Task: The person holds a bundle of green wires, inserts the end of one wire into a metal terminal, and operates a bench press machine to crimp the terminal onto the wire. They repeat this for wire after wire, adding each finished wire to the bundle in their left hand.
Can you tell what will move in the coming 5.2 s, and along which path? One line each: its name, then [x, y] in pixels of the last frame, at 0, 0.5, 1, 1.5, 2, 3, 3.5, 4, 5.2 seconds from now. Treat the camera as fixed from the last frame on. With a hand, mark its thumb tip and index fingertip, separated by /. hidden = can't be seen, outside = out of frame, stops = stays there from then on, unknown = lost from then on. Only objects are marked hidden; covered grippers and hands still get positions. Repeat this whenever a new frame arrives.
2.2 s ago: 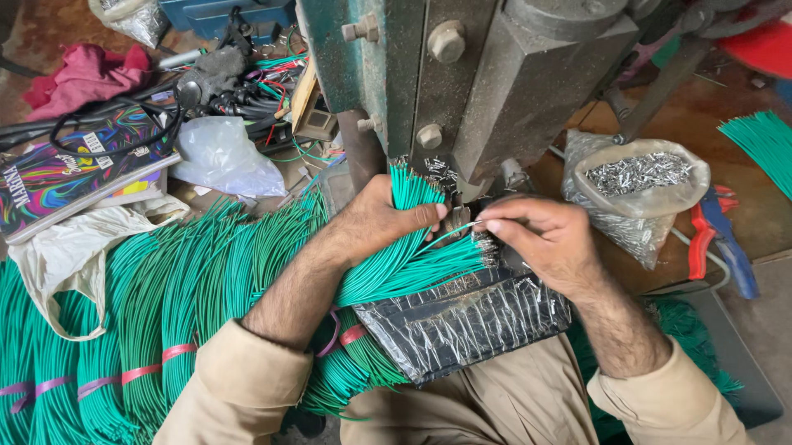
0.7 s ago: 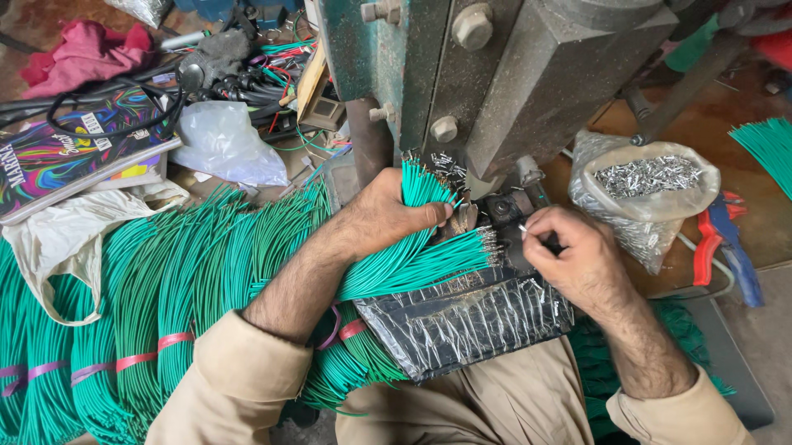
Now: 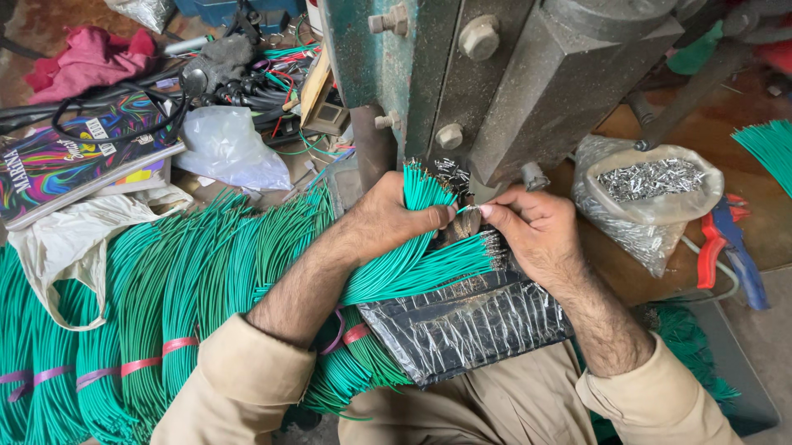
small metal terminal: hidden hidden hidden hidden [525, 215] [489, 226] hidden hidden hidden
small metal terminal: hidden hidden hidden hidden hidden hidden [497, 207] [475, 207] [478, 208]
right hand: [486, 210]/[484, 209] [484, 211]/[481, 208] [561, 266]/[555, 249] [541, 256]/[538, 240] [536, 213]/[534, 203] [510, 230]/[501, 218] [512, 214]/[506, 207] [485, 211]/[481, 208] [494, 211]/[490, 201]

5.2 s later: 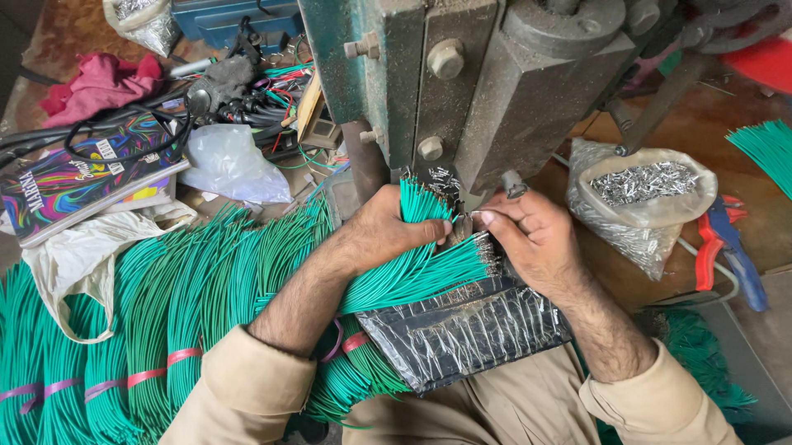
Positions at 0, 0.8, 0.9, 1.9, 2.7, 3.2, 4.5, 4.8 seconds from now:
small metal terminal: [475, 215] [483, 241] hidden hidden hidden hidden hidden hidden
right hand: [491, 218]/[487, 208] [497, 241]/[489, 229] [513, 254]/[504, 242] [483, 217]/[481, 217] [538, 273]/[535, 260] [490, 215]/[491, 209] [537, 279]/[537, 264] [525, 226]/[518, 214]

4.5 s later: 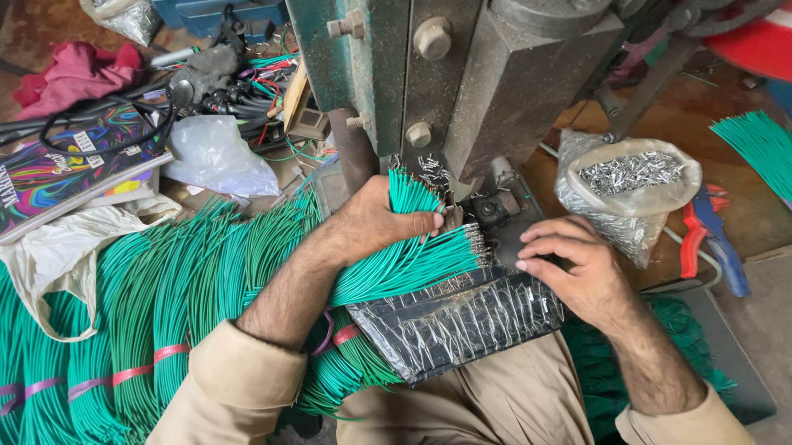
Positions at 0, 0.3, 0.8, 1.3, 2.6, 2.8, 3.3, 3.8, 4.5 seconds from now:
right hand: [527, 269]/[527, 255] [515, 217]/[508, 206] [471, 210]/[467, 206] [477, 221]/[470, 209] [470, 212]/[466, 206] [495, 239]/[486, 231] [526, 251]/[521, 246] [477, 208]/[472, 204] [483, 228]/[473, 215]

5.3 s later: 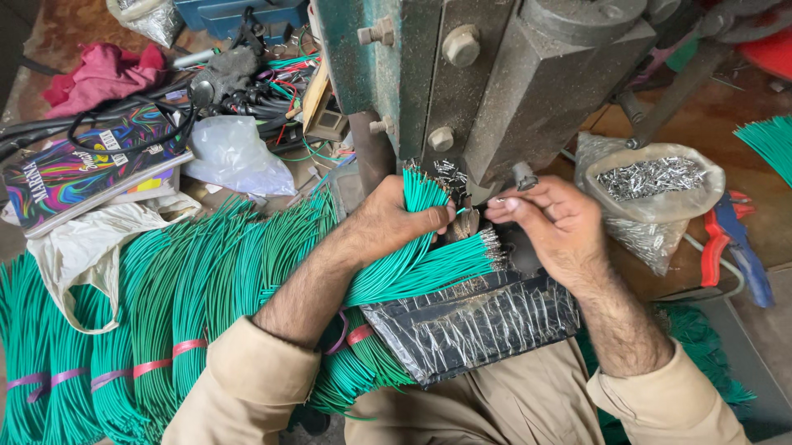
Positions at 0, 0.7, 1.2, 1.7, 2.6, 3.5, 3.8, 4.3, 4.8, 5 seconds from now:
left hand: [447, 217]/[448, 221] [450, 216]/[444, 223] [451, 235]/[445, 226] [443, 227]/[447, 220] [452, 229]/[451, 227] [449, 219]/[443, 223] [444, 217]/[443, 221] [455, 224]/[455, 217] [450, 218]/[446, 227] [450, 218]/[446, 225]
right hand: [511, 207]/[507, 201] [483, 213]/[480, 210] [556, 205]/[549, 194] [639, 180]/[635, 170] [566, 231]/[564, 227] [485, 213]/[484, 213] [493, 228]/[484, 217] [533, 233]/[531, 222] [485, 212]/[480, 209] [485, 213]/[482, 210]

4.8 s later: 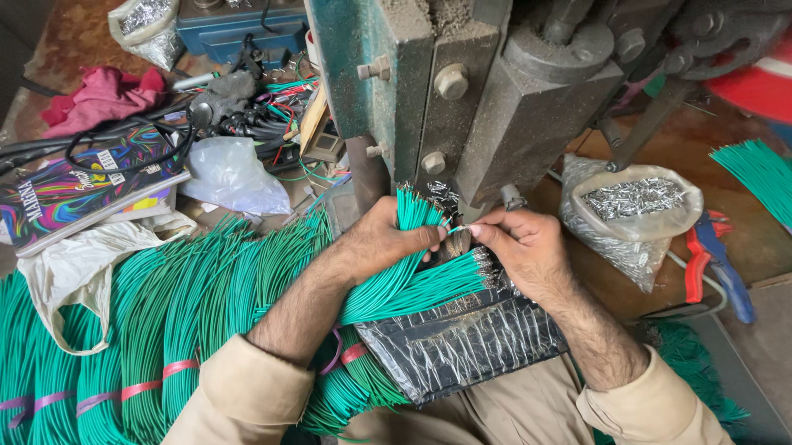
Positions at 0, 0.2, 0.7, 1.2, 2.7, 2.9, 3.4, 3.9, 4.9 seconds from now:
right hand: [477, 230]/[472, 227] [477, 231]/[474, 228] [520, 276]/[522, 268] [537, 255]/[535, 249] [487, 244]/[479, 235] [514, 281]/[506, 271] [489, 231]/[486, 220] [476, 231]/[473, 226] [523, 270]/[522, 263]

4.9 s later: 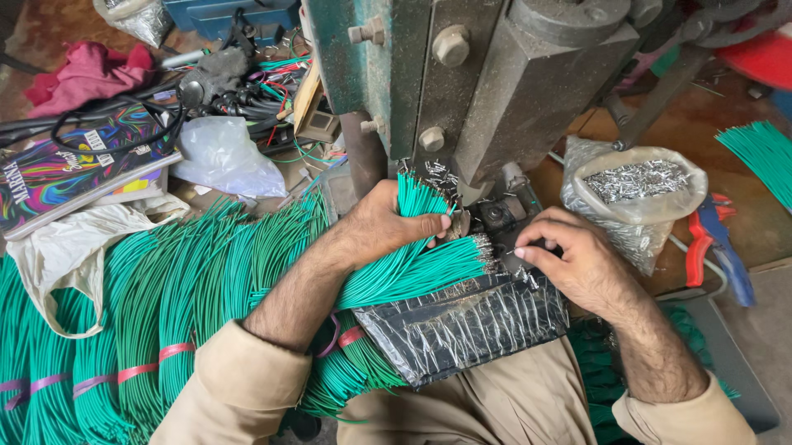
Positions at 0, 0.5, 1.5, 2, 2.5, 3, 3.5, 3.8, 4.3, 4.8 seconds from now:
small metal terminal: hidden hidden hidden [496, 210] [480, 210] [466, 211] stops
right hand: [522, 254]/[522, 247] [493, 215]/[488, 207] [515, 277]/[512, 267] [514, 214]/[510, 205] [491, 205]/[486, 201] [476, 210]/[473, 208] [491, 206]/[486, 198] [486, 204]/[481, 201] [476, 213]/[473, 211] [478, 217]/[470, 209]

